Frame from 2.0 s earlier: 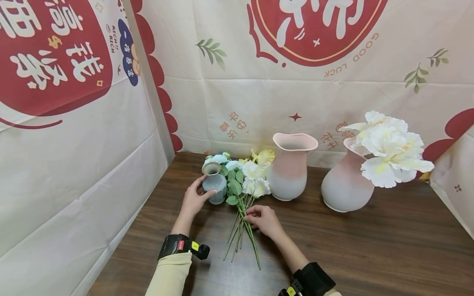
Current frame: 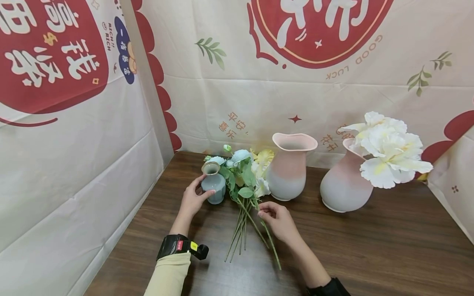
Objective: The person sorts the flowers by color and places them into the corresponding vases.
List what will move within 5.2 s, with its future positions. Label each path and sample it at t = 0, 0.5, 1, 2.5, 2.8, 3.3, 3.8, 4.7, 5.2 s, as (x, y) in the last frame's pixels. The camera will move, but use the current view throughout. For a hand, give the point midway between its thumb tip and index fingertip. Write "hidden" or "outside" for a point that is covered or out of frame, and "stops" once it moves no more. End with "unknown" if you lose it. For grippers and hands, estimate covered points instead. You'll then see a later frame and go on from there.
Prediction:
light blue rose stem: (247, 176) (253, 173) (256, 163) (287, 111) (302, 87) (318, 56) (355, 56) (298, 75) (280, 125)
right hand: (265, 212) (271, 210) (274, 203) (295, 166) (303, 150) (312, 127) (325, 114) (312, 123) (319, 129)

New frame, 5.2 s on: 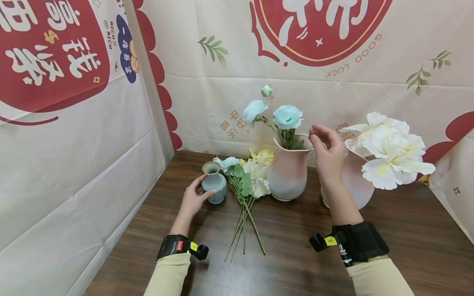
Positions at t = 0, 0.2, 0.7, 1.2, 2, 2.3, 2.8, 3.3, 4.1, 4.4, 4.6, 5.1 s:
light blue rose stem: (240, 184) (240, 184) (240, 184) (240, 184) (240, 184) (240, 184) (240, 184) (240, 184) (240, 183) (240, 180) (241, 177) (247, 167)
right hand: (320, 129) (317, 133) (291, 151) (269, 168) (258, 194) (256, 202) (255, 207) (254, 210) (259, 211) (260, 211) (261, 208) (263, 201)

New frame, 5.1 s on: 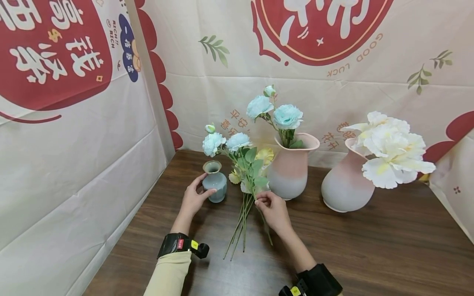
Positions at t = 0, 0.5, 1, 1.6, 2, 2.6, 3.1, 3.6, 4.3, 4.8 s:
light blue rose stem: (247, 166) (252, 158) (261, 154) (274, 150) (281, 146) (309, 135) (347, 117) (367, 101) (390, 68) (371, 59)
right hand: (263, 200) (267, 196) (274, 192) (282, 190) (288, 187) (308, 178) (327, 167) (336, 153) (346, 122) (339, 116)

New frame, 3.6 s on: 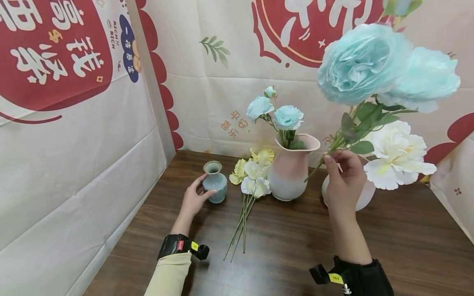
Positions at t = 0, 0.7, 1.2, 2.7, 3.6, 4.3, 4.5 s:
light blue rose stem: (368, 102) (392, 69) (372, 59) (287, 133) stops
right hand: (336, 154) (347, 123) (340, 117) (325, 160) (294, 186) (280, 198) (277, 200)

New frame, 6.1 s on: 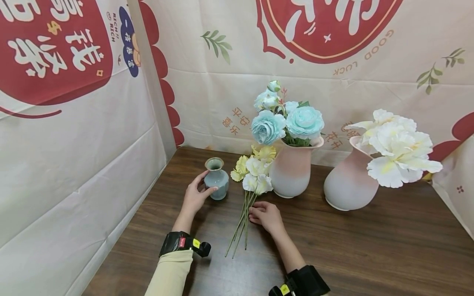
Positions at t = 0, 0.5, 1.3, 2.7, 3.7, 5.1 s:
white iris stem: (257, 184) (256, 182) (259, 174) (286, 169) (343, 157) (449, 127)
right hand: (259, 207) (259, 206) (258, 204) (280, 195) (328, 182) (443, 142)

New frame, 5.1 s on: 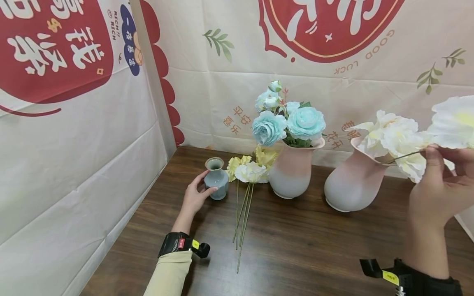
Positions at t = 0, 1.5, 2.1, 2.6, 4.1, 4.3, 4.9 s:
white iris stem: (453, 130) (387, 144) (392, 150) stops
right hand: (447, 144) (417, 156) (381, 181) (343, 185) (277, 199) (273, 200) (264, 206)

